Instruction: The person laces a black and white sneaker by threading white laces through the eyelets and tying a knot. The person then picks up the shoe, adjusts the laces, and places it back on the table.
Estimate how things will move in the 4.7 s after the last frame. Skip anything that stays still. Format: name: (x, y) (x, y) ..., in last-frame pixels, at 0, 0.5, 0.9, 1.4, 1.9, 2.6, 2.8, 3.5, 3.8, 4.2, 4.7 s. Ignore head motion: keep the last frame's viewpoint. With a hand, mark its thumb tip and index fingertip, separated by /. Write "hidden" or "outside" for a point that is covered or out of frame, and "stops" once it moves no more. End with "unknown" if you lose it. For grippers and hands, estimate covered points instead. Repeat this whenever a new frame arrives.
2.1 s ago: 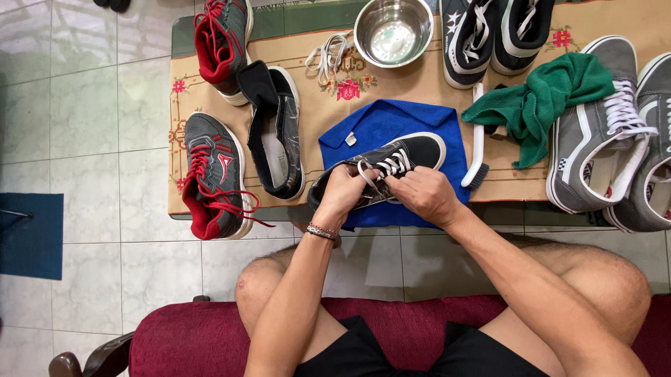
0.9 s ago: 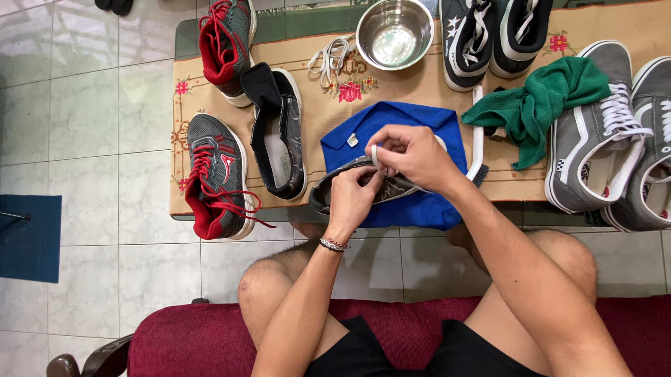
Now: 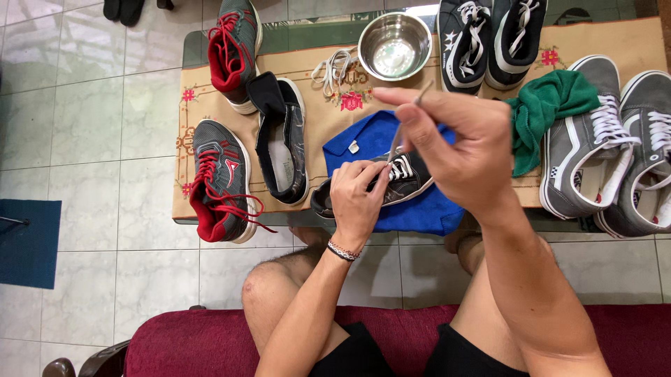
white shoelace: (398, 147) (386, 155) (363, 157) (391, 149) (404, 160) (384, 152) (383, 157) (370, 165) (369, 167) (369, 166) (380, 155)
left hand: (389, 166)/(386, 167) (388, 173)/(390, 172) (361, 157)/(363, 155) (388, 180)/(388, 179) (403, 198)/(407, 199) (345, 171)/(350, 182) (358, 182)/(356, 159) (364, 181)/(364, 167) (363, 182)/(361, 162) (363, 180)/(354, 160) (363, 180)/(354, 159)
right hand: (400, 106)/(380, 95) (383, 108)/(371, 111) (366, 140)/(366, 163) (394, 111)/(383, 110) (394, 108)/(399, 95) (388, 124)/(386, 108) (380, 141)/(373, 127) (378, 166)/(372, 161) (377, 168)/(373, 163) (380, 167)/(375, 163) (405, 105)/(401, 107)

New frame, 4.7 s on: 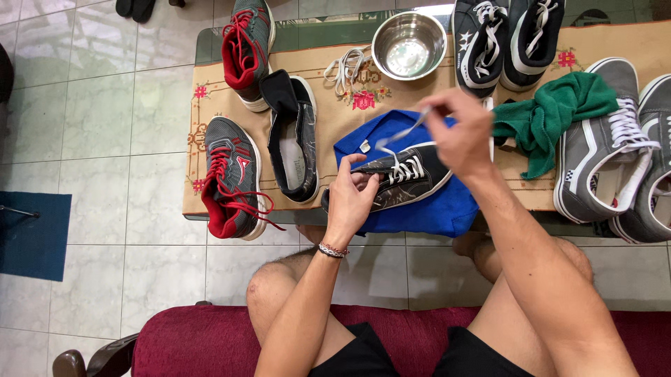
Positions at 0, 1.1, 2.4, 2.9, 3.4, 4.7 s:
white shoelace: (395, 155) (404, 180) (392, 179) (398, 180) (390, 177) (343, 160)
left hand: (376, 179)/(367, 159) (390, 180)/(362, 152) (371, 188)/(368, 150) (380, 177)/(366, 144) (373, 180)/(366, 152) (234, 141)/(226, 137)
right hand: (422, 105)/(418, 107) (404, 161)/(399, 158) (388, 170)/(385, 168) (389, 166)/(386, 158) (390, 166)/(392, 165) (394, 163)/(390, 160)

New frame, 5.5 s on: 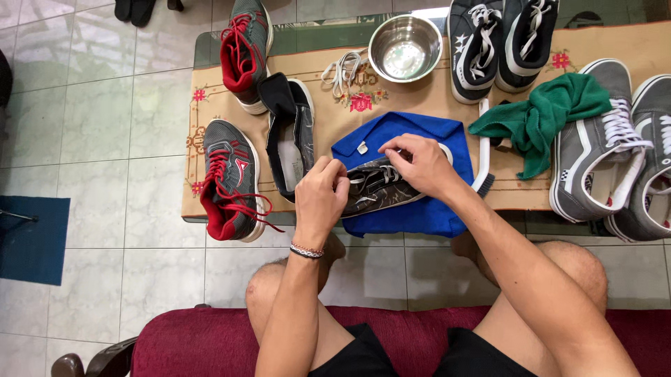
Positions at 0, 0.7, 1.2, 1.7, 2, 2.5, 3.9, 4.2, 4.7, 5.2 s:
white shoelace: (380, 175) (395, 172) (415, 181) (396, 177) (394, 175) (394, 176) (384, 174) (389, 177) (407, 175) (394, 190)
left hand: (340, 176)/(343, 178) (352, 183)/(368, 180) (364, 186)/(372, 187) (366, 177)/(368, 171) (370, 185)/(370, 176) (368, 181)/(361, 185) (377, 190)/(381, 182) stops
right hand: (386, 152)/(382, 150) (407, 199)/(410, 195) (503, 158)/(501, 159) (412, 194)/(413, 192) (393, 199)/(401, 197) (392, 160)/(395, 176) (391, 190)/(393, 181) (401, 201)/(399, 205) (477, 197)/(463, 202) (439, 252)/(425, 276)

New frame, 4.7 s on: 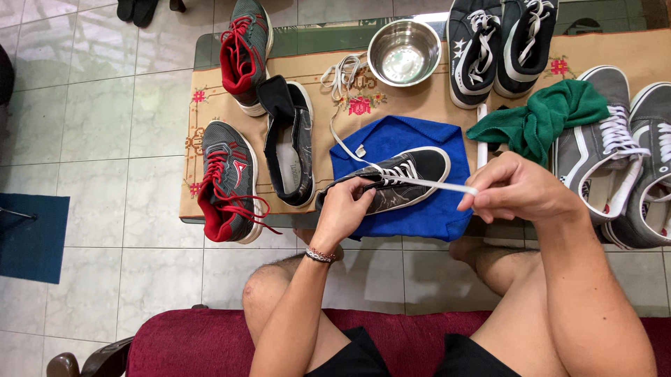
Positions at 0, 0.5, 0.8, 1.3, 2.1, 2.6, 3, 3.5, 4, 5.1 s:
white shoelace: (404, 179) (390, 194) (386, 197) (379, 198) (374, 194) (390, 175) (389, 165) (389, 170) (392, 178) (385, 175)
right hand: (474, 202)/(459, 207) (434, 257)/(420, 281) (413, 282)/(406, 296) (381, 311)/(384, 307) (336, 306)/(348, 310) (428, 152)/(417, 153) (379, 178)/(383, 181) (380, 181)/(382, 183) (379, 194)/(379, 193) (381, 195)/(381, 187)

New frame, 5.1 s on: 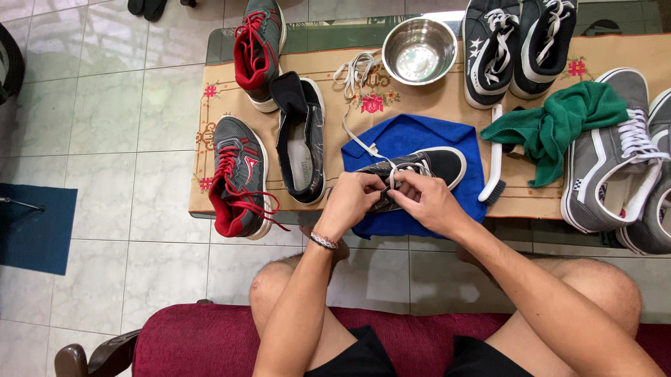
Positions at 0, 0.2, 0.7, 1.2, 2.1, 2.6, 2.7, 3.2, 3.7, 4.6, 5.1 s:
black and white sneaker: (399, 182) (398, 181) (398, 182) (398, 183) (394, 184) (393, 186) (394, 185) (395, 181) (395, 183) (397, 189) (400, 205)
white shoelace: (395, 174) (394, 177) (393, 177) (394, 177) (376, 176) (393, 176) (393, 176) (393, 176) (392, 179) (407, 182) (411, 216)
left hand: (380, 195)/(387, 190) (369, 188)/(374, 189) (356, 190)/(359, 186) (363, 190)/(369, 192) (292, 158)/(297, 168) (367, 200)/(367, 180) (368, 203)/(366, 176) (377, 196)/(366, 189) (375, 209)/(369, 183) (380, 207)/(375, 188) (378, 220)/(370, 207)
right hand: (391, 194)/(390, 186) (392, 196)/(394, 189) (392, 192)/(395, 189) (394, 196)/(394, 187) (398, 185)/(397, 187) (413, 152)/(410, 156) (419, 147)/(416, 151) (412, 169)/(413, 168) (387, 179)/(395, 174) (411, 130)/(408, 129) (483, 174)/(477, 172)

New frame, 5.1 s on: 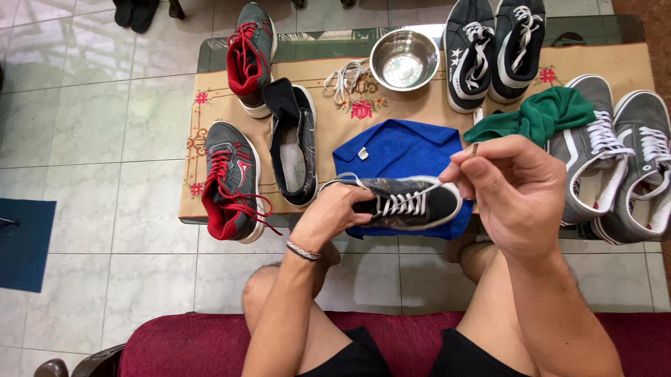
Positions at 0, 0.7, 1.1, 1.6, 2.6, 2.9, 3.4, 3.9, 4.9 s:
white shoelace: (409, 201) (397, 194) (385, 194) (391, 206) (386, 206) (385, 206) (383, 208) (384, 206) (378, 209)
left hand: (371, 219)/(364, 206) (375, 190)/(374, 206) (366, 188)/(375, 195) (370, 183)/(381, 204) (372, 203)/(375, 202) (375, 203)/(377, 201) (373, 201)/(375, 197) stops
right hand: (473, 161)/(467, 160) (409, 151)/(401, 139) (396, 200)/(386, 199) (358, 275)/(351, 273) (382, 188)/(382, 180) (381, 192)/(380, 184) (383, 192)/(379, 194) (381, 196)/(379, 189) (377, 198)/(381, 193)

